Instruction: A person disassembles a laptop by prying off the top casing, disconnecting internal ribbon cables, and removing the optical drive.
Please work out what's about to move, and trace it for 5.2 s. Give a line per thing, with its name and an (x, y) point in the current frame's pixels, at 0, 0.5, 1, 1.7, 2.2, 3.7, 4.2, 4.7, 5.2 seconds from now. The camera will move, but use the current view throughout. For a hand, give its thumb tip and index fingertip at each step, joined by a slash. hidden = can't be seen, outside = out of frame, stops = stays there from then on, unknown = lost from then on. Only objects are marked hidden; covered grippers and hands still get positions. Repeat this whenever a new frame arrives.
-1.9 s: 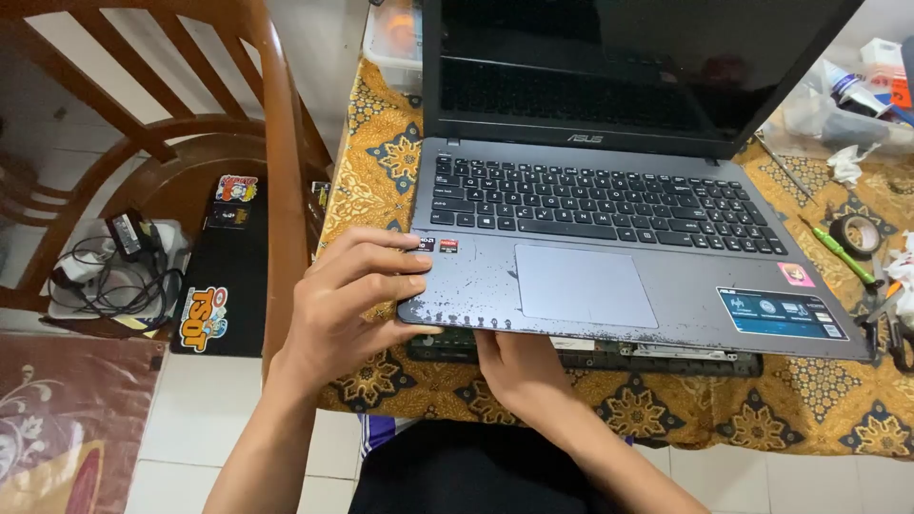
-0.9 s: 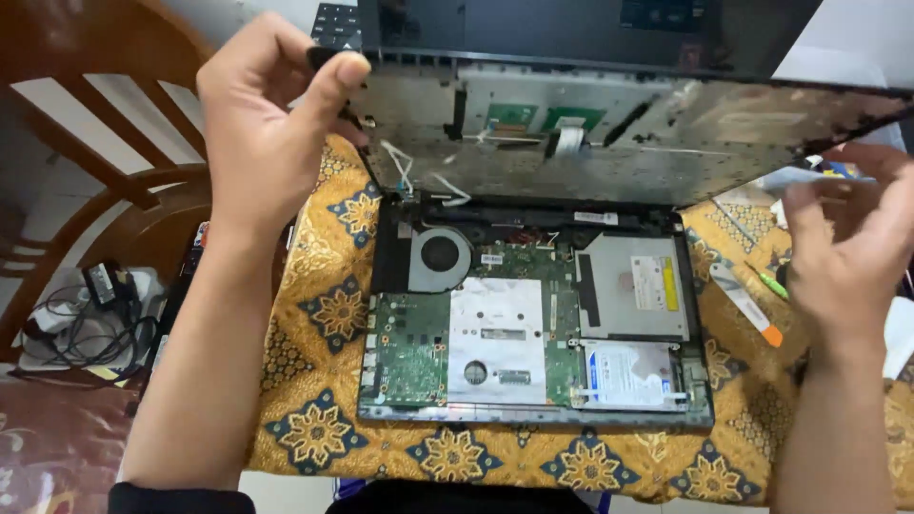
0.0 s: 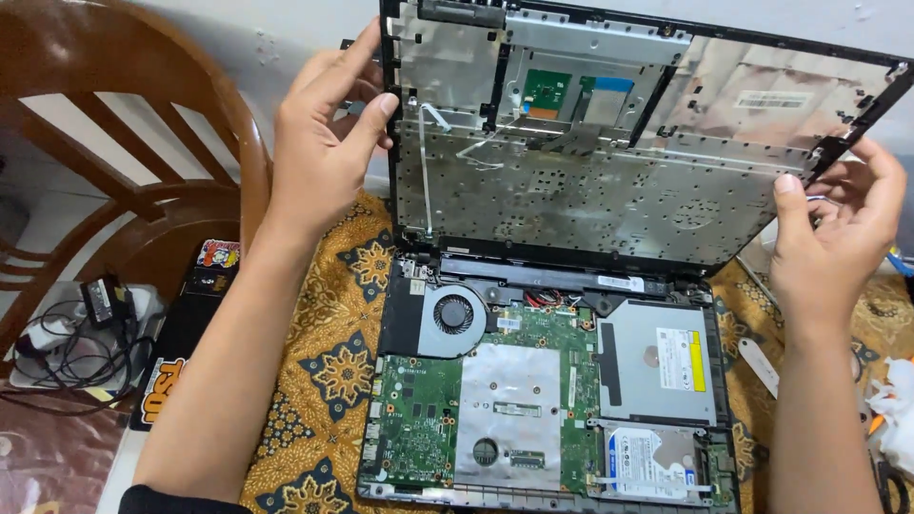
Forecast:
laptop top casing with keyboard: (617, 150) (592, 152) stops
white touchpad ribbon cable: (471, 150) (471, 150) (471, 150) (493, 145) (506, 165) (514, 186) (512, 178) (507, 174) (525, 196)
left hand: (388, 98)/(377, 26) (395, 168)/(381, 114) (441, 198)/(420, 166) (497, 156)/(491, 148) (506, 181)/(511, 166) (527, 190)/(519, 179) (516, 180)/(516, 173) (494, 160)/(506, 168) (423, 118)/(428, 96)
right hand: (791, 176)/(850, 141) (752, 241)/(808, 195) (711, 299)/(747, 257) (708, 300)/(743, 261) (545, 179)/(518, 167) (551, 242)/(544, 196) (542, 227)/(537, 193) (536, 214)/(534, 191) (557, 208)/(559, 184)

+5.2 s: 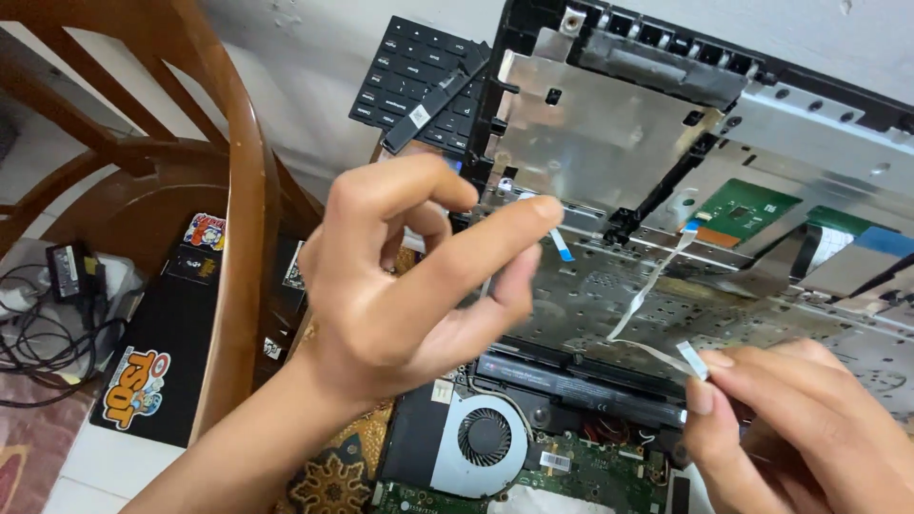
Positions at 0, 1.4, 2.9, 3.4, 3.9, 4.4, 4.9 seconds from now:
white touchpad ribbon cable: (626, 317) (655, 321) hidden hidden (779, 317) (721, 325) (651, 326)
long white ribbon cable with blue tip: (550, 228) hidden (497, 206) (512, 206) (528, 216) (508, 223) (477, 209)
left hand: (516, 222)/(544, 213) (554, 307)/(566, 307) (414, 184)/(429, 177) (439, 201)/(457, 194) (493, 253)/(478, 247) (508, 268)/(502, 266) (521, 294)/(498, 298)
right hand: (696, 387)/(708, 353) (727, 391)/(736, 373) unknown

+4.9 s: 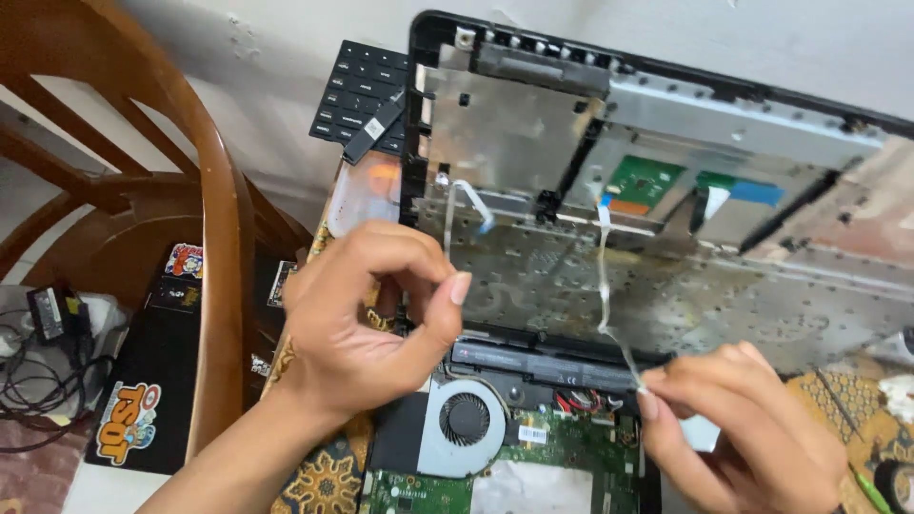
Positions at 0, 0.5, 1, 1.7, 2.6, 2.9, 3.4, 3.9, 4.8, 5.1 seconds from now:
white touchpad ribbon cable: (604, 303) (514, 188) (514, 188) (514, 188) (514, 188) (514, 188) (514, 188) (514, 188) hidden hidden
left hand: (464, 277)/(445, 281) outside/(479, 496) outside outside outside outside outside outside (354, 468)/(381, 439) (351, 463)/(377, 436)
right hand: (645, 399)/(656, 375) (763, 512)/(766, 507) outside outside outside outside outside outside outside outside

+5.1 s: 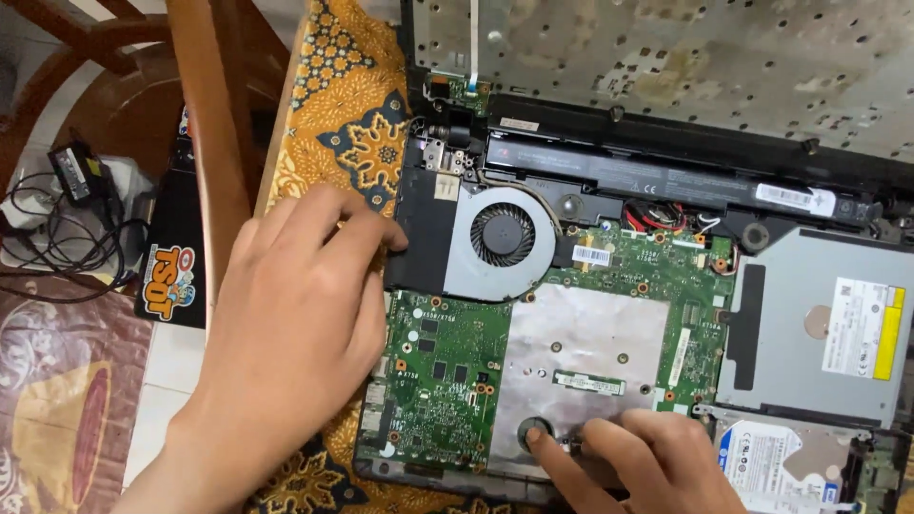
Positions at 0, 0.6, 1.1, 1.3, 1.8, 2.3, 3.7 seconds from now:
left hand: (360, 268)/(392, 242) (363, 276)/(397, 249) (370, 269)/(401, 250) (370, 264)/(397, 252) (373, 268)/(388, 264) (379, 266)/(398, 253) (503, 446)/(519, 459)
right hand: (552, 483)/(535, 435) (534, 507)/(545, 432) (512, 490)/(537, 445) (527, 467)/(538, 448) (525, 458)/(534, 445) (524, 448)/(531, 428) (801, 316)/(802, 302)

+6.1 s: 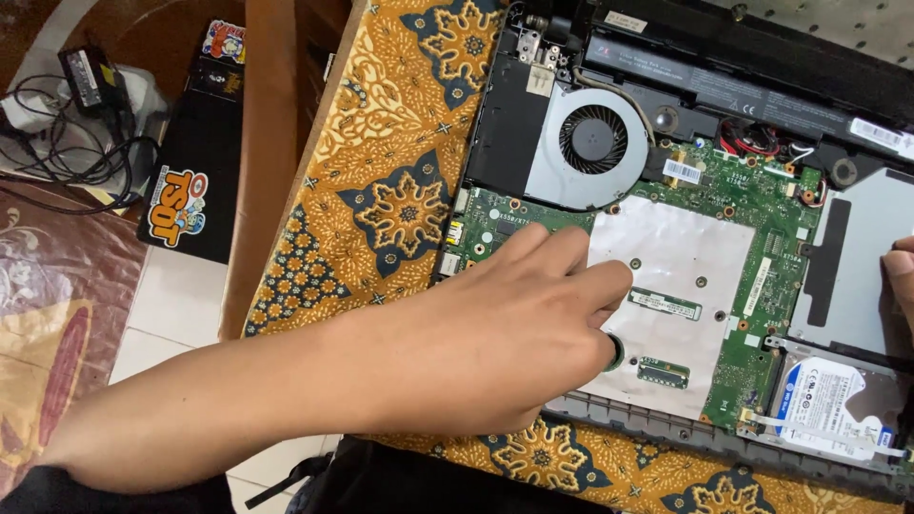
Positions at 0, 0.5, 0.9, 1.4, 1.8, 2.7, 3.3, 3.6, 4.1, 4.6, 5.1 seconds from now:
silver optical drive with yellow label: (864, 271) (864, 271) (864, 271) (864, 271) (864, 271) (864, 271) (870, 269) (872, 273) outside outside outside
left hand: (511, 347)/(526, 364) (602, 368)/(584, 337) (635, 370)/(593, 380) (562, 271)/(616, 193) (566, 269)/(617, 193) (516, 127)/(552, 58) (494, 135)/(541, 55) stops
right hand: (878, 252)/(883, 252) (889, 257)/(895, 247) (886, 263)/(899, 245) (881, 268)/(894, 243) (911, 265)/outside outside outside outside outside outside (906, 318)/outside

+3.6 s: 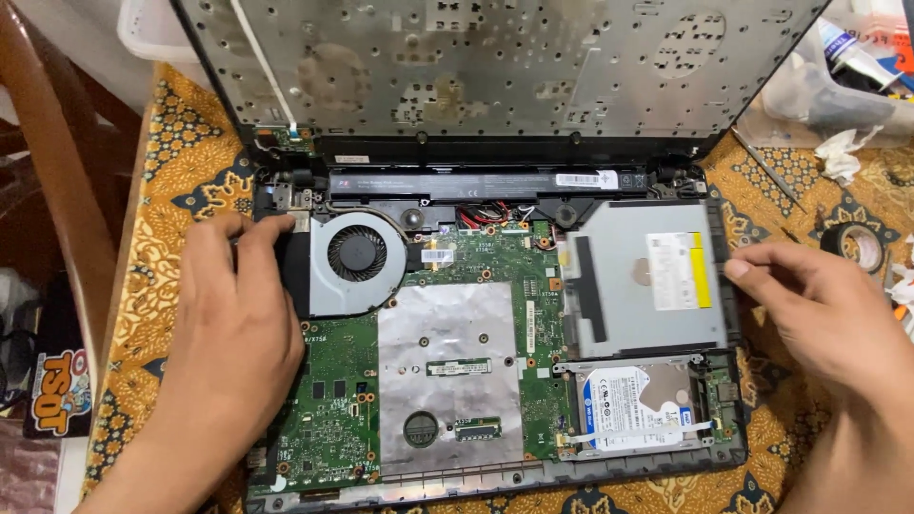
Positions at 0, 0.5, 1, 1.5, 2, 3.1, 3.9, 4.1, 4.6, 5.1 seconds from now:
silver optical drive with yellow label: (646, 277) (696, 276) (728, 271) (734, 269) (847, 252) (635, 337) (534, 372) (532, 400) (536, 366) (614, 297)
left hand: (253, 286)/(279, 215) (253, 284)/(276, 216) (259, 285)/(277, 215) (262, 284)/(279, 215) (257, 284)/(276, 216) (481, 418)/(459, 284) (417, 418)/(435, 401) outside/(448, 508) outside/(395, 485) (402, 452)/(423, 423)
right hand: (736, 266)/(732, 265) (778, 263)/(773, 263) (777, 253)/(831, 219) (649, 320)/(795, 180) (840, 312)/(912, 153) (773, 310)/(638, 267) (766, 320)/(645, 250) (725, 394)/(619, 260) (634, 412)/(668, 249) (728, 353)/(760, 213)

